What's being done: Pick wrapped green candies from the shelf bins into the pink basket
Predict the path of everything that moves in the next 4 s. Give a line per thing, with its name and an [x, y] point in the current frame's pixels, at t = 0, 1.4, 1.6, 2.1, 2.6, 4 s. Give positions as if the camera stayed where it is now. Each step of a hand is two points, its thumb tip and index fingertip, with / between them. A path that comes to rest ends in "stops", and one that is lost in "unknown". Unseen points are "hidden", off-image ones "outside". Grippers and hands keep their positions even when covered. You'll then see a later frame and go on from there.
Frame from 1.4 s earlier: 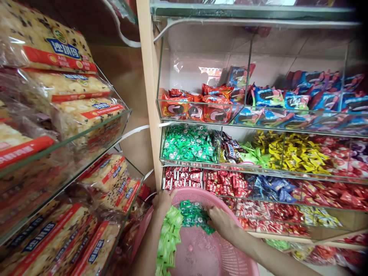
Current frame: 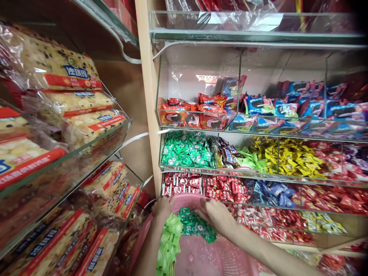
pink plastic basket: [193, 244] [192, 235] [192, 234] [193, 235] [194, 243] [193, 248]
right hand: [200, 209]/[203, 208] [198, 161]/[193, 157] [198, 162]/[194, 157] [204, 157]/[204, 150] [203, 158]/[199, 155] unknown

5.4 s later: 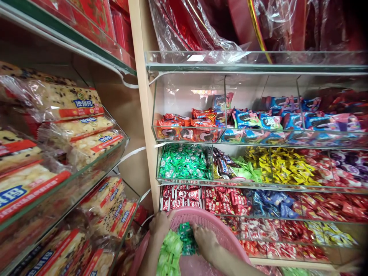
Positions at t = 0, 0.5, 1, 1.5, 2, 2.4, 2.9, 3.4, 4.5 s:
pink plastic basket: [191, 251] [192, 252] [194, 254] [193, 258] [194, 264] [195, 264] [195, 266] [193, 260] [194, 256]
right hand: [202, 236]/[192, 228] [192, 205]/[192, 200] [202, 164]/[201, 166] [203, 161]/[203, 164] [190, 230]/[188, 228] [186, 232]/[186, 232] [188, 241]/[187, 233] [176, 224]/[180, 220] [203, 178]/[199, 179]

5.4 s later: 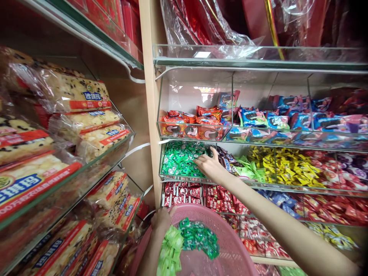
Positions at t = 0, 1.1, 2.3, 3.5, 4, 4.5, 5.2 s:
pink plastic basket: [193, 249] [193, 250] [195, 256] [194, 260] stops
green wrapped candy: hidden [196, 162] [198, 210] hidden hidden hidden hidden
right hand: [198, 164]/[195, 165] [202, 171]/[197, 171] [200, 213]/[197, 212] [215, 229]/[207, 224] [206, 223]/[202, 226] [201, 224]/[197, 227] [199, 223]/[192, 222]

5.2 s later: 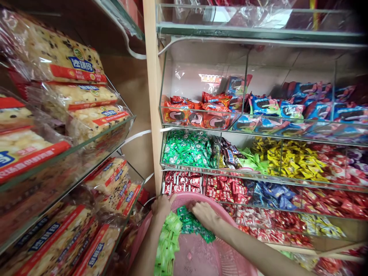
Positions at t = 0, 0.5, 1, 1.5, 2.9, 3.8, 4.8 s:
pink plastic basket: [193, 242] [192, 240] [192, 235] stops
right hand: [198, 210]/[191, 209] [190, 194]/[191, 197] [197, 167]/[195, 164] [196, 158]/[193, 158] [186, 150]/[185, 148] [176, 154]/[177, 149] [179, 148]/[179, 148]

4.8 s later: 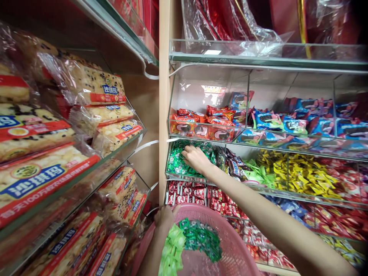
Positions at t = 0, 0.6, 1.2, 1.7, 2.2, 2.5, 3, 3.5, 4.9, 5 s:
pink plastic basket: [196, 249] [196, 250] [196, 250] [196, 250] [196, 251] [196, 257] [198, 261] [198, 265] [198, 268] [196, 268]
small bunch of green wrapped candies: hidden hidden hidden hidden hidden [186, 164] [189, 160] [194, 216] hidden hidden
right hand: [185, 157]/[185, 158] [185, 165]/[182, 157] [184, 167]/[182, 159] [184, 167]/[184, 163] [184, 168]/[183, 159] [185, 169]/[183, 164] [187, 164]/[186, 160] [197, 220]/[193, 215] [192, 257]/[186, 252] [192, 256]/[186, 251]

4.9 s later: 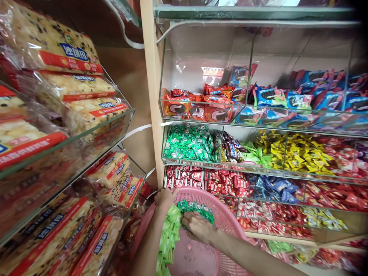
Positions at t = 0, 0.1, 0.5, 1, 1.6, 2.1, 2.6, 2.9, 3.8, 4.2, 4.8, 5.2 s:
pink plastic basket: [194, 239] [193, 239] [193, 240] [193, 239] [193, 240] [193, 240] [193, 240] [193, 240] [194, 241] [193, 241] [194, 235] [194, 231]
right hand: [189, 231]/[184, 227] [189, 230]/[184, 226] [187, 238]/[184, 226] [184, 237]/[185, 221] [182, 232]/[185, 220] [185, 233]/[186, 227] [186, 235]/[184, 224] [187, 233]/[185, 222] [184, 232]/[185, 221] [185, 233]/[187, 221] [180, 203]/[186, 201] [210, 145]/[206, 147]

